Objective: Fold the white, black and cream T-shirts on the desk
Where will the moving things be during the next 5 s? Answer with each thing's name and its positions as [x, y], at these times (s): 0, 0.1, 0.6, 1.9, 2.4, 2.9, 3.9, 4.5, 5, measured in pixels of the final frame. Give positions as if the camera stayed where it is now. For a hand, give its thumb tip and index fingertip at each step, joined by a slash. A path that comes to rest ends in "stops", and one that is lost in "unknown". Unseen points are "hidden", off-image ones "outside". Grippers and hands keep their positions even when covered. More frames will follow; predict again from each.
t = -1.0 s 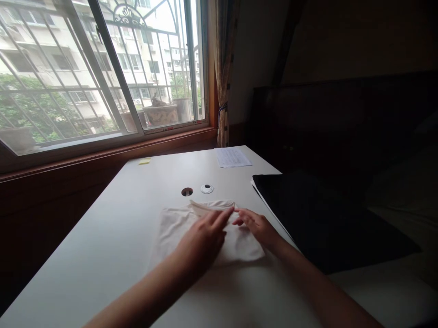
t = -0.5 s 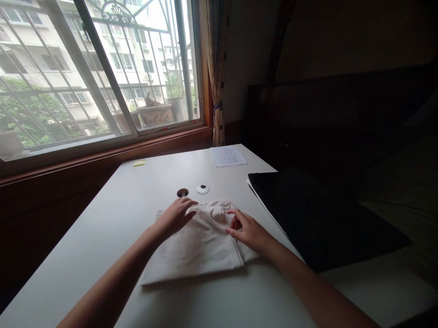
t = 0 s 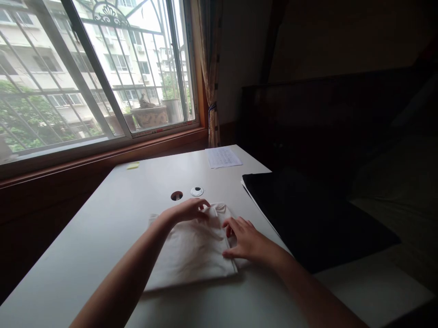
cream T-shirt: [194, 248] [195, 247] [196, 245] [199, 243] [201, 236] [210, 241] [211, 243] [207, 244] [202, 242]
left hand: [206, 219]/[210, 210] [205, 221]/[207, 214] [211, 209]/[210, 202] [211, 199]/[214, 191] [209, 184]/[212, 175] [225, 201]/[231, 189] [223, 213]/[229, 201] [206, 205]/[212, 194] [167, 229]/[173, 213]
right hand: [226, 257]/[224, 232] [227, 259]/[226, 235] [225, 258]/[225, 234] [230, 245]/[230, 240] [234, 238]/[235, 232] [248, 241]/[246, 237] [253, 259]/[251, 250] [251, 258]/[251, 249] [237, 251]/[240, 251]

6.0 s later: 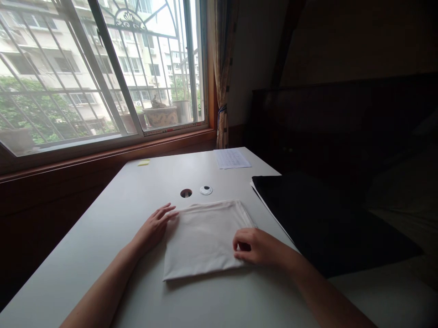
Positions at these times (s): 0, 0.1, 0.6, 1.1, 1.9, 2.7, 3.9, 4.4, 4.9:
cream T-shirt: [210, 238] [210, 238] [209, 238] [211, 238] [213, 237] [204, 236] [222, 258] [210, 251] [206, 248]
left hand: [166, 221]/[179, 215] [165, 222]/[179, 215] [167, 220]/[178, 212] [168, 222]/[181, 218] [232, 303]/[230, 257] [220, 256]/[216, 229] [174, 220]/[186, 216] [184, 199]/[188, 200] [178, 200]/[178, 195]
right hand: [237, 256]/[239, 254] [238, 256]/[239, 254] [235, 270]/[234, 259] [249, 224]/[247, 222] [245, 222]/[241, 211] [249, 246]/[230, 215] [269, 239]/[261, 229] [232, 204]/[232, 202] [222, 198]/[223, 195]

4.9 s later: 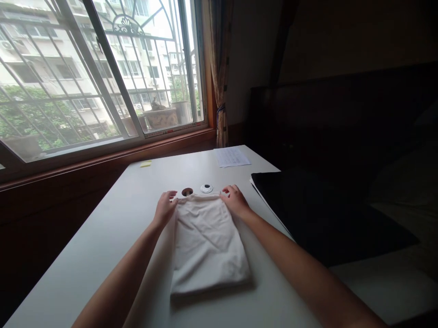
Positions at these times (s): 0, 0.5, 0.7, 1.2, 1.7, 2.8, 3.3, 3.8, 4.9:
left hand: [180, 199]/[179, 194] [182, 203]/[180, 200] [181, 205]/[178, 201] [182, 203]/[180, 204] [180, 199]/[177, 197] [173, 190]/[171, 186] [176, 198]/[171, 191] [194, 205]/[197, 199] [184, 205]/[183, 196]
right hand: [222, 196]/[223, 193] [219, 200]/[218, 196] [220, 200]/[218, 198] [219, 200]/[217, 196] [219, 199]/[219, 198] [215, 192]/[218, 183] [214, 199]/[215, 187] [210, 202]/[204, 200] [218, 203]/[214, 196]

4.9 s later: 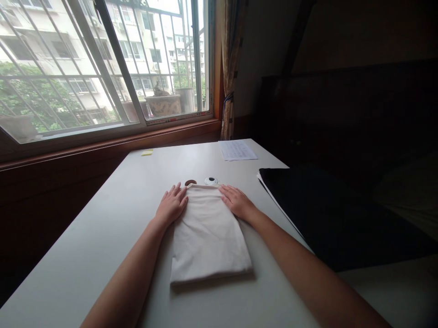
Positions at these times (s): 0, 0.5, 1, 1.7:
left hand: [187, 197]/[186, 188] [222, 221]/[219, 202] [189, 200]/[187, 189] [180, 222]/[177, 203]

